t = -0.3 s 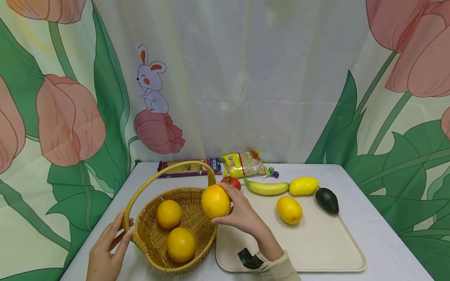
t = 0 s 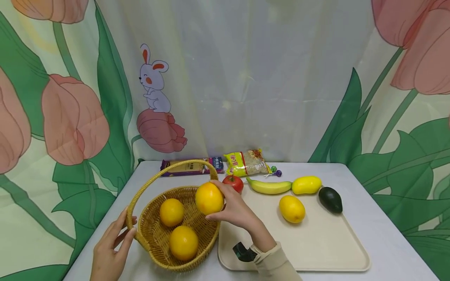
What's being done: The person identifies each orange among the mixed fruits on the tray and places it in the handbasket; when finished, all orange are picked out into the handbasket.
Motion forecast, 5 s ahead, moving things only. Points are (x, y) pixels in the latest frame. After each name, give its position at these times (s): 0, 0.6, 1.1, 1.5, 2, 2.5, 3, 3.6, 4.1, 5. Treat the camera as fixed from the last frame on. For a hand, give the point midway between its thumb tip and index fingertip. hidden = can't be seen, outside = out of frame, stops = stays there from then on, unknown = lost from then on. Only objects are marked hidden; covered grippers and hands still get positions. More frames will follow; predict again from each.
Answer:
orange: (210, 199) (202, 198) (197, 198) (196, 198) (192, 201) (191, 203) (191, 205) stops
right hand: (209, 199) (202, 198) (197, 198) (195, 198) (192, 200) (189, 203) (191, 205) (192, 208) stops

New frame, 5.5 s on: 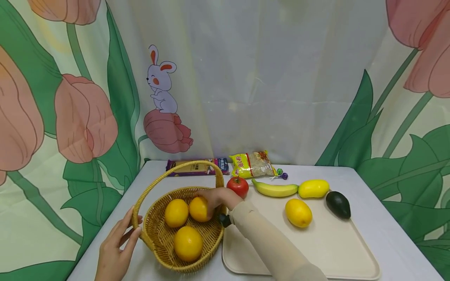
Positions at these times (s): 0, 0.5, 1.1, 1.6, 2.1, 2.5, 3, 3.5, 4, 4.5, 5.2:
right hand: (201, 207) (202, 201) (205, 200) (216, 199) (236, 189) (256, 183) (272, 181) (289, 182) (303, 186) (313, 193) (311, 210)

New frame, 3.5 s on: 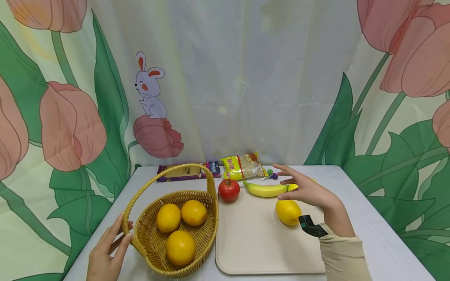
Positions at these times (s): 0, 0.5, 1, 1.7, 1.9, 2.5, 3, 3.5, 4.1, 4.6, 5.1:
yellowish orange: (288, 212) (288, 212) (288, 212) (288, 212) (288, 212) (289, 211) (288, 211) (288, 211) (288, 211) (289, 204) (286, 201)
right hand: (278, 181) (291, 184) (301, 191) (300, 208) (297, 210) (293, 211) (292, 210) (290, 210) (290, 210) (291, 204) (289, 201)

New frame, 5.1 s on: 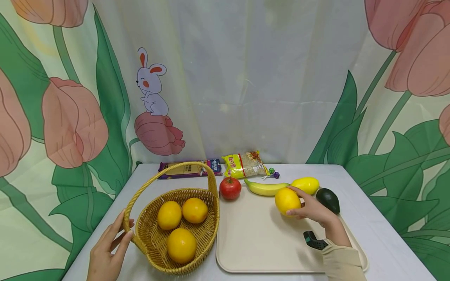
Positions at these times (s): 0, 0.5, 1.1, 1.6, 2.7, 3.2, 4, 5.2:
yellowish orange: (288, 201) (284, 199) (280, 198) (274, 198) (261, 199) (255, 198) (246, 198) (234, 198)
right hand: (290, 200) (286, 198) (282, 197) (277, 196) (263, 197) (256, 197) (247, 197) (235, 196)

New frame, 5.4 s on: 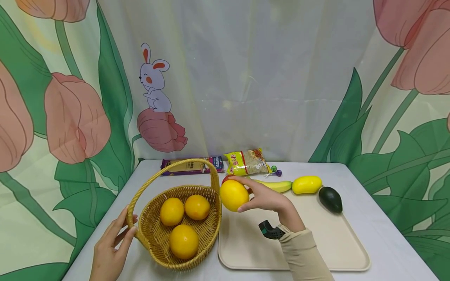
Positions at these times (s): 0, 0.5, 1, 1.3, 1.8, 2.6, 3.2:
yellowish orange: (234, 196) (226, 196) (217, 201) (210, 205) (203, 212) (200, 224) (201, 228)
right hand: (234, 194) (227, 195) (217, 200) (211, 203) (203, 210) (201, 224) (204, 222)

